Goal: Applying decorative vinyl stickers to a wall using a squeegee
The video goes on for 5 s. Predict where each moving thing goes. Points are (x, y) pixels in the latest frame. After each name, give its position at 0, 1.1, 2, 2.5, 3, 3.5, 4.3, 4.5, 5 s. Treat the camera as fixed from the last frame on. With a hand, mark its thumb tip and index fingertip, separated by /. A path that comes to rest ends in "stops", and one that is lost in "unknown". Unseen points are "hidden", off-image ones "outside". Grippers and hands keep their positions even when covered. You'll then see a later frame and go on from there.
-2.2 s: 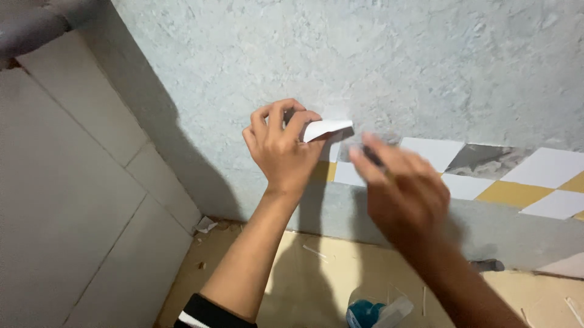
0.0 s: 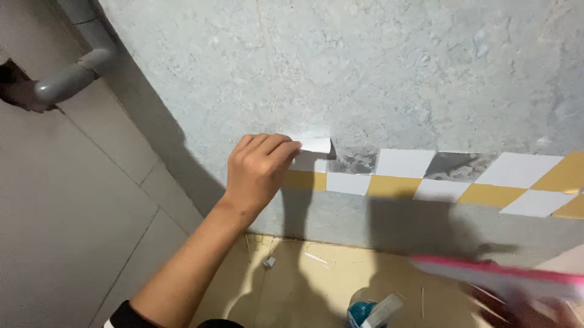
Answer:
grey marble-patterned vinyl sticker: (311, 145) (309, 137) (319, 127) (320, 133) (312, 141) (320, 142) (310, 128) (307, 126) (316, 130)
left hand: (292, 147)/(295, 148) (289, 131)/(294, 133) (311, 125)/(304, 118) (314, 134)/(313, 136) (306, 143)/(315, 146) (311, 142)/(318, 141) (291, 121)/(291, 106) (295, 117)/(291, 104) (312, 127)/(316, 112)

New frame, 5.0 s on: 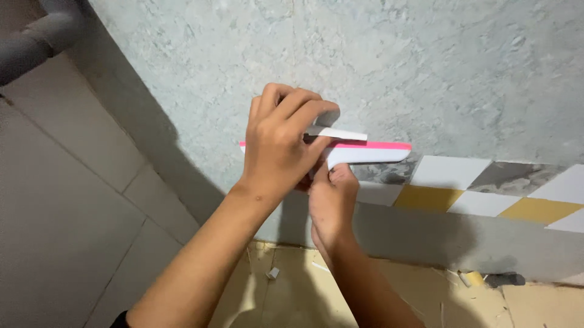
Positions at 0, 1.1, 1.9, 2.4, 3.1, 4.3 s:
grey marble-patterned vinyl sticker: (332, 136) (339, 147) (339, 142) (335, 135) (331, 136) (334, 132)
pink and white squeegee: (329, 153) (316, 196) (334, 197) (331, 175) (333, 173) (325, 151)
left hand: (326, 131)/(334, 113) (336, 138)/(338, 140) (342, 127)/(349, 133) (335, 139)/(342, 131) (338, 141)/(340, 122) (325, 123)/(333, 124)
right hand: (322, 158)/(310, 170) (312, 203)/(302, 208) (332, 202)/(320, 210) (327, 179)/(314, 179) (330, 179)/(317, 180) (316, 154)/(304, 162)

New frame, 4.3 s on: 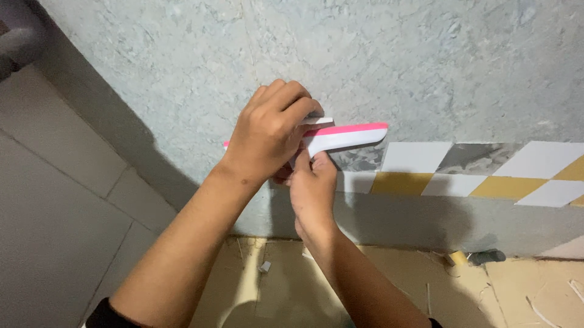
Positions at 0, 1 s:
left hand: (307, 114)/(314, 115) (319, 128)/(315, 110)

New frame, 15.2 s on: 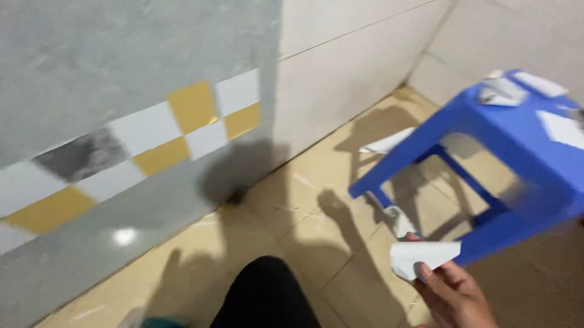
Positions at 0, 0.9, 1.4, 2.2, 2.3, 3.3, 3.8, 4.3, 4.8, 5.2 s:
white vinyl sticker: (422, 257) (267, 326) outside outside outside outside outside outside outside outside

